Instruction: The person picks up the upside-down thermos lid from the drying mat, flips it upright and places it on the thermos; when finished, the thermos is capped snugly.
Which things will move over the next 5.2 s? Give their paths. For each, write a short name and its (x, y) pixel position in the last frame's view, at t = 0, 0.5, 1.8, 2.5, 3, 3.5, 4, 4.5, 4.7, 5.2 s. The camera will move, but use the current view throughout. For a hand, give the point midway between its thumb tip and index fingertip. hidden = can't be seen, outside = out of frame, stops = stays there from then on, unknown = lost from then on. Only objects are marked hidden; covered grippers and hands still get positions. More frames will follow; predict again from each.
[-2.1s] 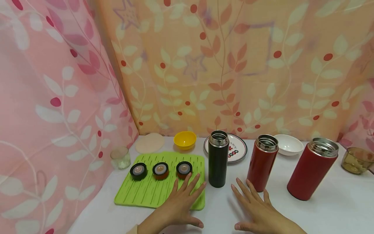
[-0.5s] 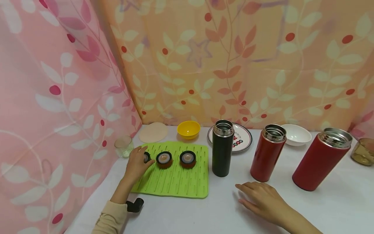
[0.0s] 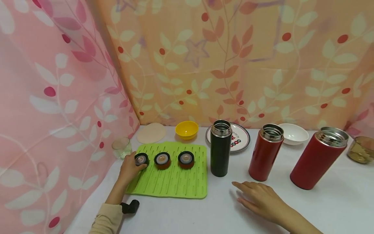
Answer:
black thermos lid: (141, 161) (150, 151) (218, 168) (220, 166) (222, 166) (223, 164) (222, 162) (211, 134) (211, 125) (219, 122)
left hand: (138, 159) (149, 153) (219, 170) (213, 163) (214, 167) (214, 164) (217, 163) (205, 135) (205, 126) (213, 121)
right hand: (234, 194) (234, 192) (224, 166) (228, 166) (229, 161) (230, 163) (229, 164) (232, 148) (230, 145) (225, 144)

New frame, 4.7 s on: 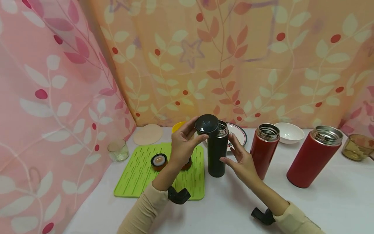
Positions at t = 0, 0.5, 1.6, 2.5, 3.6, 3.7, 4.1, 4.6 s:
black thermos lid: (207, 125) (215, 123) (217, 123) stops
left hand: (202, 126) (209, 121) (214, 121) stops

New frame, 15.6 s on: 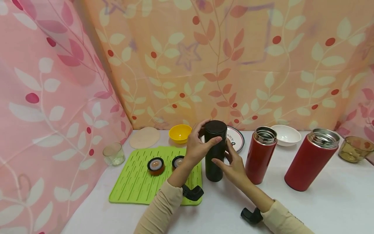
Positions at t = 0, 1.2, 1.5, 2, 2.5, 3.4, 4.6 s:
red thermos lid with steel top: (156, 166) (156, 166) (156, 166) (156, 166) (155, 166) (169, 157) (219, 163)
left hand: (215, 129) (205, 130) (180, 139) (157, 160) (154, 166) (168, 157) (213, 158)
right hand: (219, 148) (219, 148) (219, 148) (219, 148) (219, 148) (227, 154) (225, 161)

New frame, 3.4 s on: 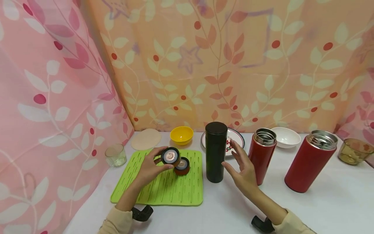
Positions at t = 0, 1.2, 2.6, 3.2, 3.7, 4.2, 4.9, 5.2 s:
red thermos lid with steel top: (171, 157) (220, 161) (222, 157) (249, 141) (266, 130) stops
left hand: (170, 158) (213, 158) (218, 156) (245, 139) (263, 127) stops
right hand: (227, 154) (225, 161) (243, 154) (271, 148) (265, 150) stops

